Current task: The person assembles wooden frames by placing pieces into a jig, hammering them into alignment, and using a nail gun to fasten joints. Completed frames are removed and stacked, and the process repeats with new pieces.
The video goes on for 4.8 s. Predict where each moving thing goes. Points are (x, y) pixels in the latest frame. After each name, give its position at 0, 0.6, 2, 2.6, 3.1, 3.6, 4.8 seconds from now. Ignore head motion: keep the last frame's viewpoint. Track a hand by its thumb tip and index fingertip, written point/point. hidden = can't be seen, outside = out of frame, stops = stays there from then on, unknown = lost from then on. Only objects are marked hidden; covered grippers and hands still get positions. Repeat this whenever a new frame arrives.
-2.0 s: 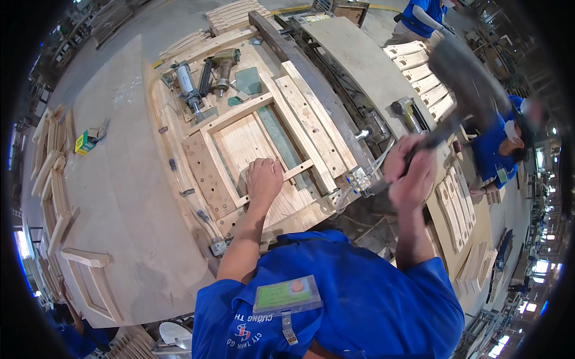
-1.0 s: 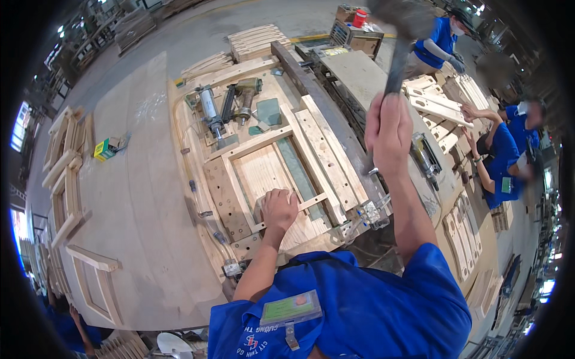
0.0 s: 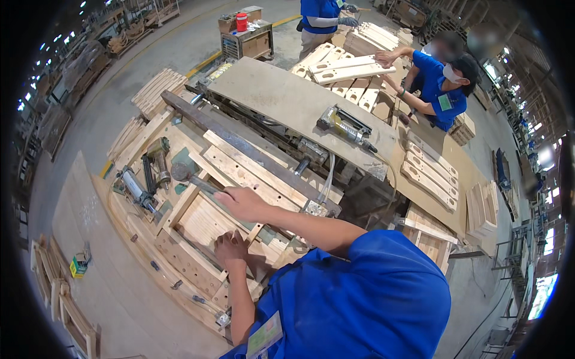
metal-headed mallet: (197, 181) (242, 152) stops
grey pneumatic nail gun with air hose: (346, 126) (346, 126) (323, 200) (301, 221) (288, 217) (274, 220) (297, 202)
left hand: (237, 233)/(232, 234) (240, 231)/(236, 232) (292, 239)/(293, 235) (302, 235)/(303, 237) (293, 229)/(296, 231) (289, 232)/(295, 231) (308, 230)/(284, 211)
right hand: (216, 193)/(227, 201) (257, 165)/(263, 159) (320, 210)/(313, 192) (294, 223)/(296, 221) (279, 220)/(280, 208) (273, 228)/(281, 215) (297, 190)/(289, 195)

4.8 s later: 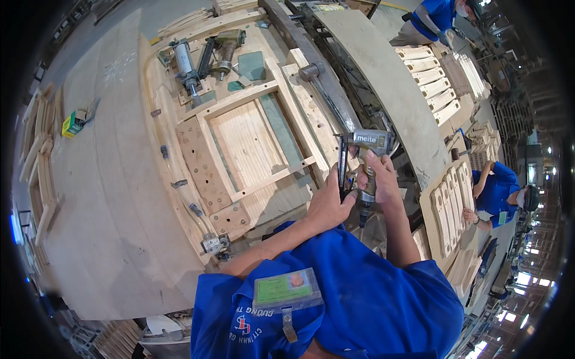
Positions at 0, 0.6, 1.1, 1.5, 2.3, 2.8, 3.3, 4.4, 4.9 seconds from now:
grey pneumatic nail gun with air hose: (364, 162) (354, 118) (333, 60) (345, 126) (363, 149) (359, 159) (384, 160) (367, 162) (364, 158)
silver strip of nails: hidden hidden hidden hidden hidden (191, 146) (281, 185) (326, 151) (351, 152)
left hand: (351, 193)/(336, 163) (331, 143)/(317, 131) (289, 149)/(279, 139) (81, 119)/(76, 109) (101, 107)/(96, 95) (189, 129)/(196, 111) (289, 178)/(291, 164) (323, 163)/(321, 147) (349, 164)/(339, 156)
right hand: (368, 150)/(354, 151) (361, 110)/(347, 105) (351, 43)/(330, 37) (357, 109)/(344, 110) (358, 137)/(354, 137) (353, 155)/(350, 147) (388, 149)/(374, 142) (385, 152)/(365, 140) (385, 145)/(368, 136)

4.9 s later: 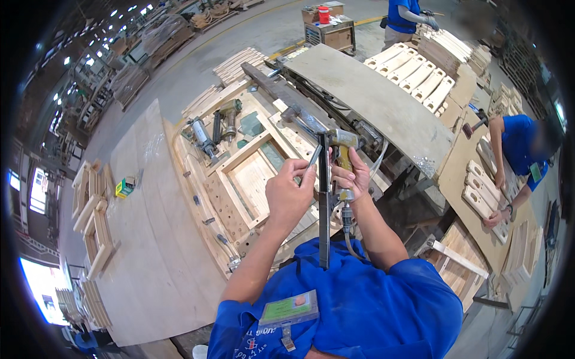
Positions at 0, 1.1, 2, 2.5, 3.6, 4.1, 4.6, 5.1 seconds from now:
grey pneumatic nail gun with air hose: (338, 163) (320, 172) (338, 178) (333, 181) (286, 127) (288, 127) (234, 157) (232, 158)
left hand: (312, 170)/(305, 166) (309, 154)/(301, 139) (338, 193)/(343, 204) (335, 197)/(340, 208) (291, 146)/(293, 147) (292, 144)/(295, 146) (248, 157)/(251, 156) (246, 155)/(249, 152)
right hand: (354, 146)/(332, 144) (332, 156)/(311, 156) (326, 182)/(331, 180) (320, 185)/(326, 182) (270, 127)/(278, 129) (271, 131)/(280, 134) (228, 164)/(228, 160) (228, 166)/(224, 161)

